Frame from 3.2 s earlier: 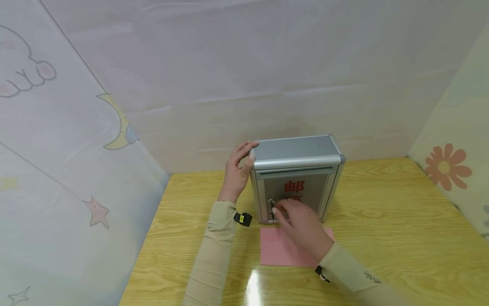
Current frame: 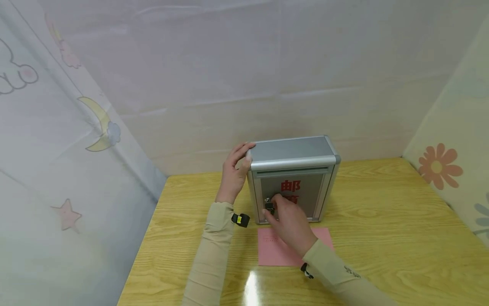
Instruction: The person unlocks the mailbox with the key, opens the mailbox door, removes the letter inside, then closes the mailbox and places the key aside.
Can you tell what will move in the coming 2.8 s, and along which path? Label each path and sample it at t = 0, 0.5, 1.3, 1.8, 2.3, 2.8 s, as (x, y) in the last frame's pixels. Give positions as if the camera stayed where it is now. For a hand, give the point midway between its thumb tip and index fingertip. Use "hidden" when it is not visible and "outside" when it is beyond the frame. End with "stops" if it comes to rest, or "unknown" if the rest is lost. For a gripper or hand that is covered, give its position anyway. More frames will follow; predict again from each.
keys with black heads: (269, 207) (268, 210) (306, 228) (338, 224) (347, 229) (348, 232)
right hand: (273, 210) (272, 214) (309, 232) (341, 227) (352, 233) (352, 234)

